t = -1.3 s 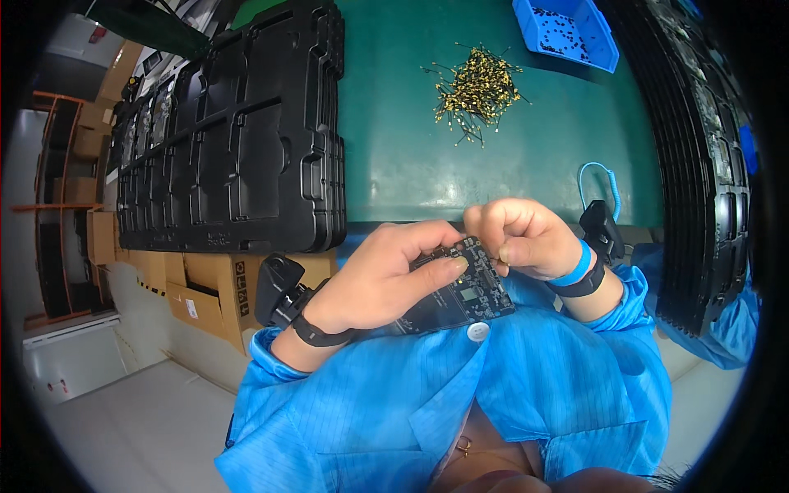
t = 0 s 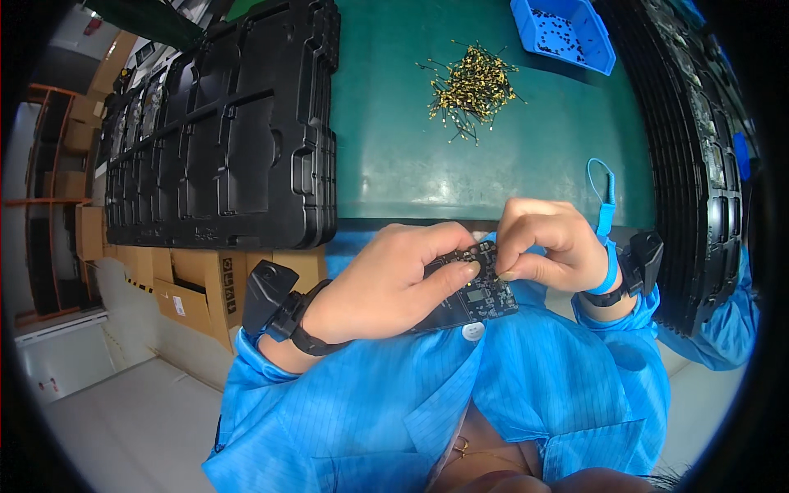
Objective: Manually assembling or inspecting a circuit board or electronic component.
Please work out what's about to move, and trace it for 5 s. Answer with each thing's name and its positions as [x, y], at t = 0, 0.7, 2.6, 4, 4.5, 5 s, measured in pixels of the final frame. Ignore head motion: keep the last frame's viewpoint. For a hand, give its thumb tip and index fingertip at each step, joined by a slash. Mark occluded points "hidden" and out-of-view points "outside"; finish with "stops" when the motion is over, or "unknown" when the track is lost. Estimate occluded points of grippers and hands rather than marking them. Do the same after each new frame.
black circuit board: [466, 290] [487, 293] [494, 296] stops
short black cable with gold connectors: [502, 276] [505, 282] [506, 300] stops
left hand: [475, 275]/[472, 259] [476, 290]/[476, 272] [489, 307]/[480, 290] [484, 310]/[476, 290] stops
right hand: [502, 280]/[505, 274] [512, 284]/[515, 273] [523, 308]/[518, 288] [502, 303]/[504, 283] stops

